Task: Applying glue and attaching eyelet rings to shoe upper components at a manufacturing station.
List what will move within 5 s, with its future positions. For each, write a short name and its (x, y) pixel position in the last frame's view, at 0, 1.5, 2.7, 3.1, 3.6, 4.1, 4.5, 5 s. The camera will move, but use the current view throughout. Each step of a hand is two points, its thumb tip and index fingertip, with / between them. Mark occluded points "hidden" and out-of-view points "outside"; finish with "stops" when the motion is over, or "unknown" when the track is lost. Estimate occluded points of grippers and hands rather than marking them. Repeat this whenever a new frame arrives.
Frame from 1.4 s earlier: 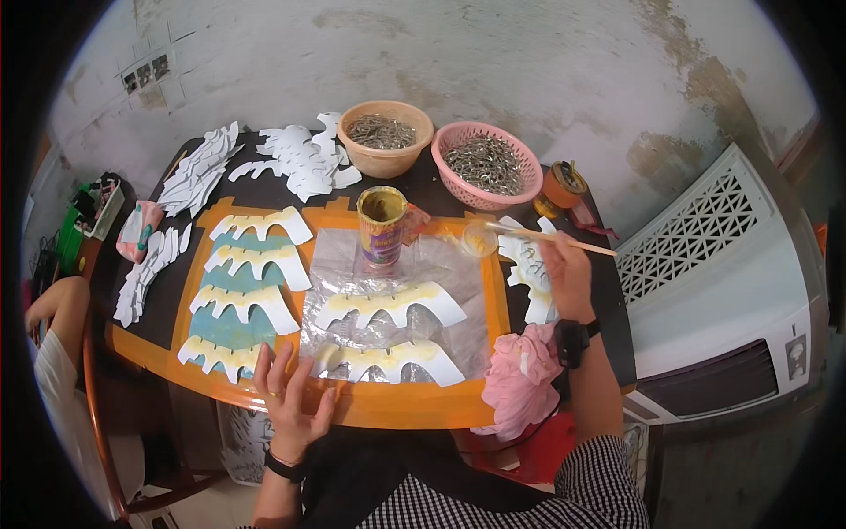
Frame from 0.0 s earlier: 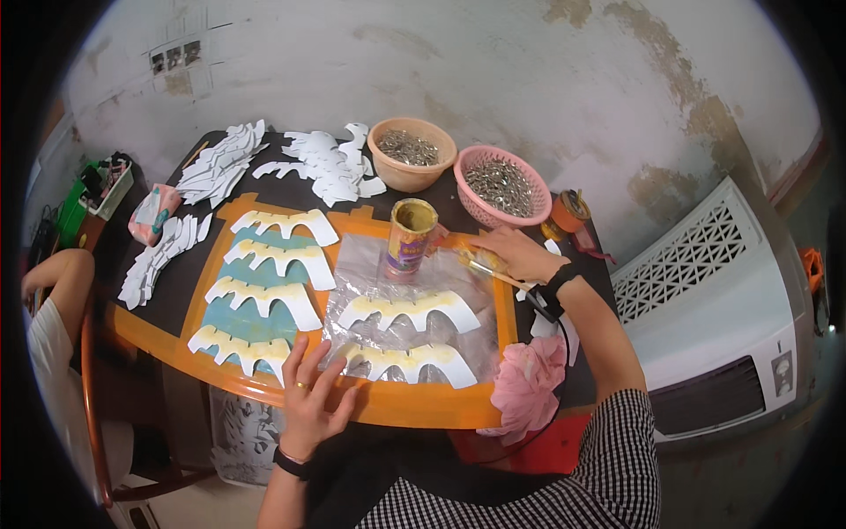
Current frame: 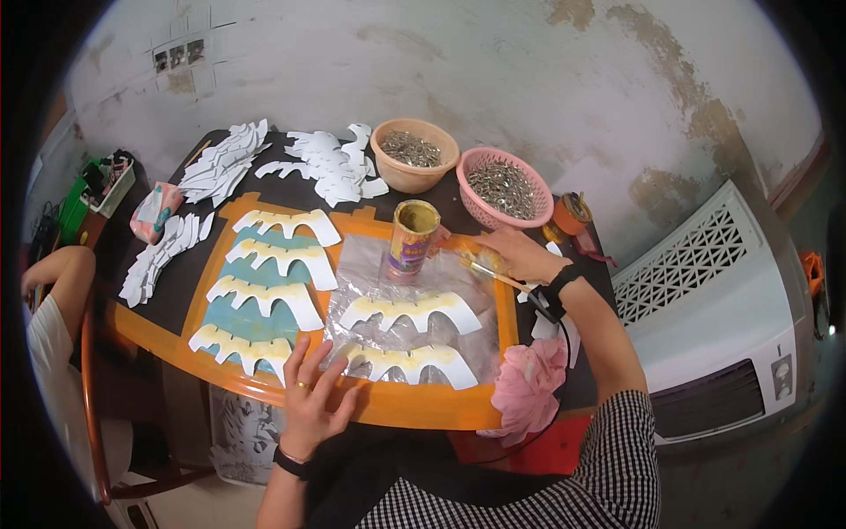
translucent glue can lid: (488, 258) (415, 212) stops
handful of metal eyelet rings: hidden hidden hidden hidden (504, 202) (519, 190) (466, 243) (396, 372)
left hand: (347, 390)/(341, 364) (346, 387)/(344, 370) (346, 395)/(344, 378) (341, 395)/(338, 379) (342, 393)/(340, 378) (346, 390)/(342, 370) (379, 308)/(428, 308) (397, 337)/(433, 343)
right hand: (494, 267)/(475, 240) (423, 236)/(428, 192) (505, 191)/(502, 181) (492, 217)/(493, 192) (505, 207)/(504, 199) (517, 181)/(517, 175) (478, 254)/(474, 246) (414, 375)/(404, 364)

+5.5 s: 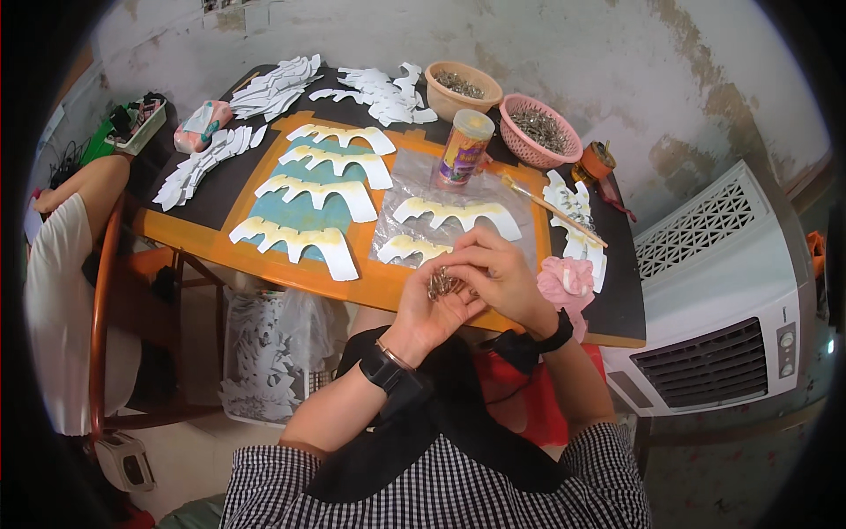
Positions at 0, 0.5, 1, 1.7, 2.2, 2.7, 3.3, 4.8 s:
handful of metal eyelet rings: (443, 283) (438, 292) (439, 264) hidden hidden hidden hidden (424, 269)
metal eyelet ring: hidden (484, 230) (485, 243) (510, 269) (504, 286) (478, 255) (474, 265) hidden
left hand: (441, 254)/(468, 252) (446, 263)/(458, 259) (429, 272)/(430, 253) (439, 291)/(437, 283) (438, 312)/(436, 301) (442, 311)/(450, 290) (481, 316)/(475, 303) (447, 262)/(443, 265)
right hand: (456, 272)/(450, 262) (487, 237)/(484, 225) (492, 240)/(487, 231) (512, 264)/(513, 259) (507, 282)/(507, 276) (481, 249)/(477, 246) (473, 257)/(469, 253) (463, 279)/(462, 265)

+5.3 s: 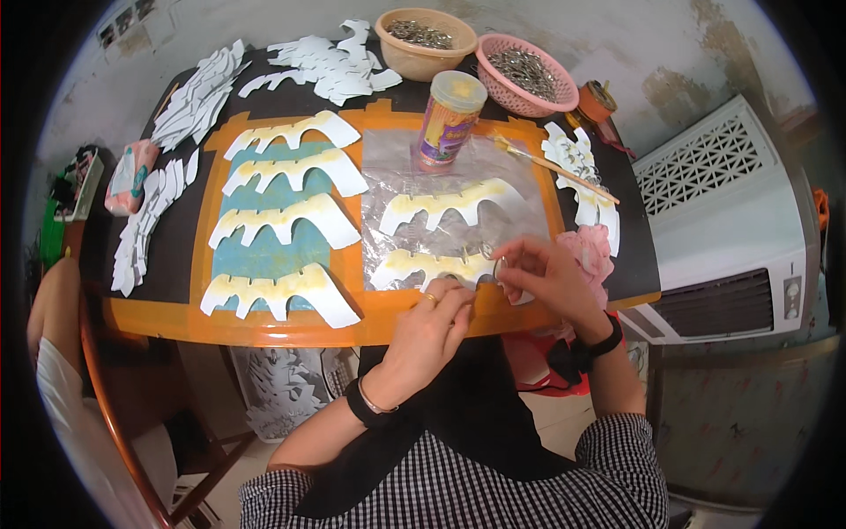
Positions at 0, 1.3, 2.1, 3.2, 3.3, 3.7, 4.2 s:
handful of metal eyelet rings: hidden hidden hidden (465, 271) (467, 273) (489, 260) hidden
metal eyelet ring: (498, 270) (463, 264) (457, 260) hidden hidden hidden hidden
metal eyelet ring: hidden hidden hidden (498, 237) (505, 218) (504, 215) (505, 205)
left hand: (466, 309)/(467, 295) (461, 324)/(462, 300) (461, 319)/(464, 298) (468, 228)/(486, 230) (471, 234)/(488, 232) (501, 216)/(514, 228) (508, 215)/(508, 227)
right hand: (501, 277)/(494, 264) (467, 258)/(470, 250) (461, 256)/(462, 249) (511, 233)/(509, 225) (516, 213)/(514, 206) (508, 221)/(515, 211) (512, 202)/(502, 198)

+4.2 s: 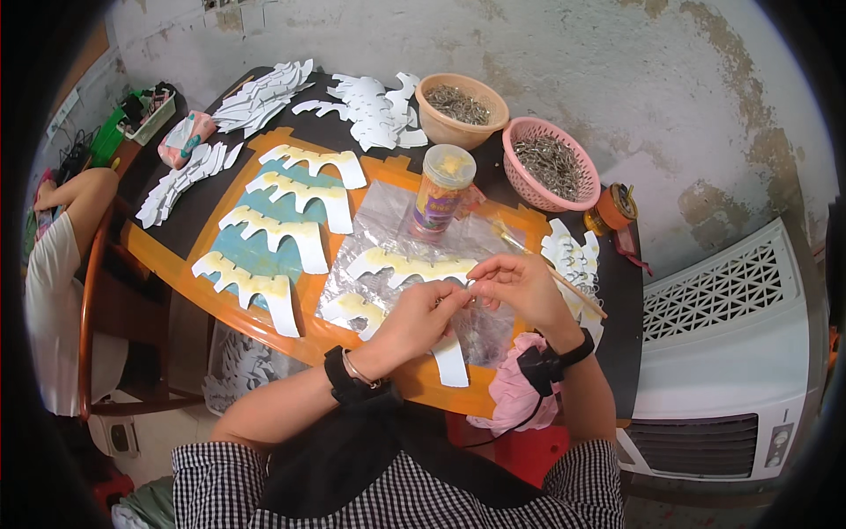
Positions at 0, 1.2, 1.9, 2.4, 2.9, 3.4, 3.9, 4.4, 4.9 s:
metal eyelet ring: (471, 287) (453, 265) stops
metal eyelet ring: hidden hidden hidden hidden hidden hidden hidden (437, 307) (441, 269)
left hand: (468, 297)/(470, 309) (457, 330)/(462, 307) (460, 324)/(460, 310) (460, 322)/(460, 308) (460, 321)/(459, 306) (454, 290)/(465, 283) (413, 295)/(421, 293) (420, 303)/(430, 295) (416, 320)/(426, 304)
right hand: (477, 285)/(471, 280) (449, 260)/(452, 252) (458, 264)/(455, 254) (458, 271)/(456, 254) (460, 271)/(455, 252) (461, 267)/(461, 253) (463, 264)/(457, 255) (455, 314)/(452, 305) (451, 261)/(446, 259)

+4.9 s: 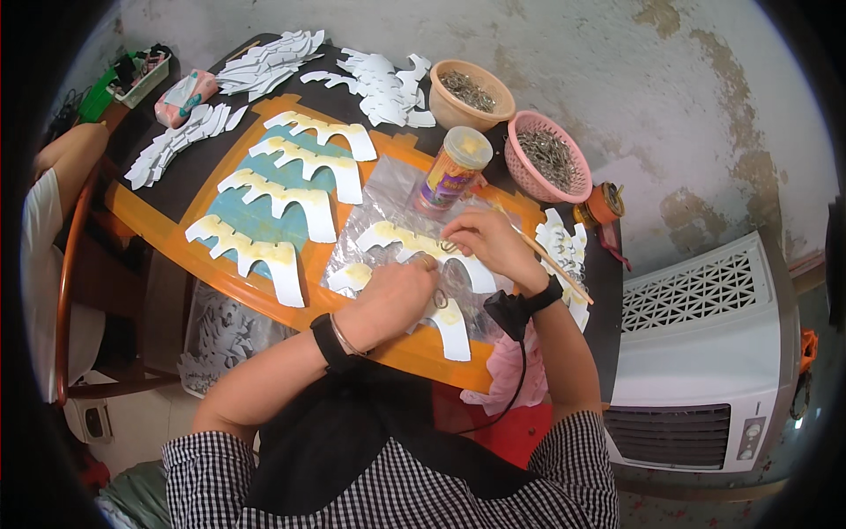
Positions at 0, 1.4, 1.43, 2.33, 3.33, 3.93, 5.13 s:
handful of metal eyelet rings: hidden hidden hidden (379, 269) (263, 319) hidden hidden
metal eyelet ring: (447, 245) (433, 240) (433, 239) hidden (429, 237) stops
metal eyelet ring: hidden hidden hidden hidden (275, 272) (292, 239) (290, 246)
left hand: (417, 294)/(426, 280) (418, 282)/(424, 277) (418, 282)/(423, 277) (391, 223)/(409, 213) (269, 280)/(295, 285) (275, 295)/(279, 272) (275, 294)/(278, 267)
right hand: (454, 238)/(449, 237) (436, 230)/(435, 219) (437, 229)/(437, 219) (396, 254)/(391, 244) (279, 293)/(269, 271) (294, 229)/(302, 227) (290, 232)/(295, 227)

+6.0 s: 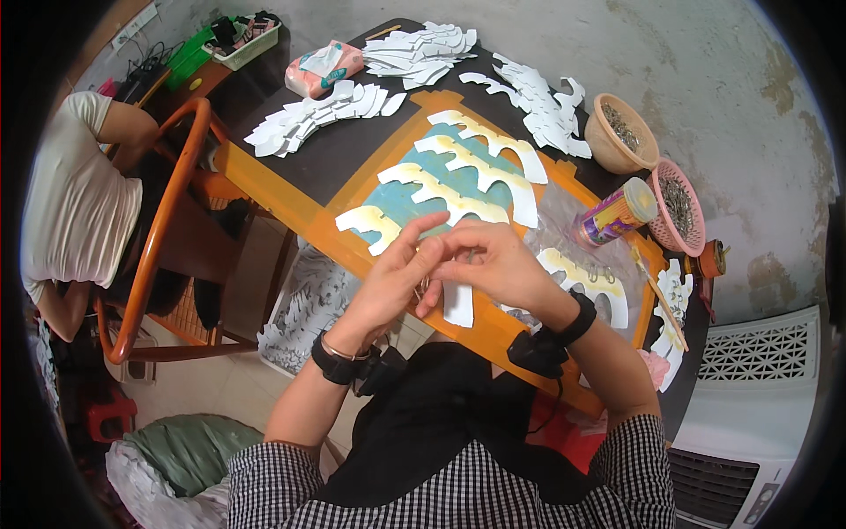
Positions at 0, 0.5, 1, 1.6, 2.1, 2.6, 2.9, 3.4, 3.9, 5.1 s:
handful of metal eyelet rings: (423, 284) (390, 296) hidden hidden hidden hidden hidden (439, 259) hidden hidden
metal eyelet ring: hidden (448, 227) (432, 241) (428, 244) (424, 252) (424, 248) (427, 244) hidden hidden hidden
metal eyelet ring: hidden hidden hidden hidden hidden hidden hidden (443, 252) (482, 202) (456, 201)
left hand: (436, 240)/(448, 222) (404, 252)/(426, 242) (400, 286)/(413, 272) (400, 286)/(413, 270) (403, 287)/(416, 264) (406, 284)/(415, 266) (405, 274)/(415, 250) (452, 261)/(444, 177) (442, 250)/(464, 227) (435, 236)/(453, 220)
right hand: (440, 274)/(431, 258) (452, 235)/(449, 235) (437, 256)/(438, 238) (432, 239)/(421, 230) (428, 243)/(428, 238) (430, 240)/(431, 236) (436, 232)/(432, 229) (451, 249)/(445, 245) (490, 195)/(492, 197) (466, 187)/(473, 194)

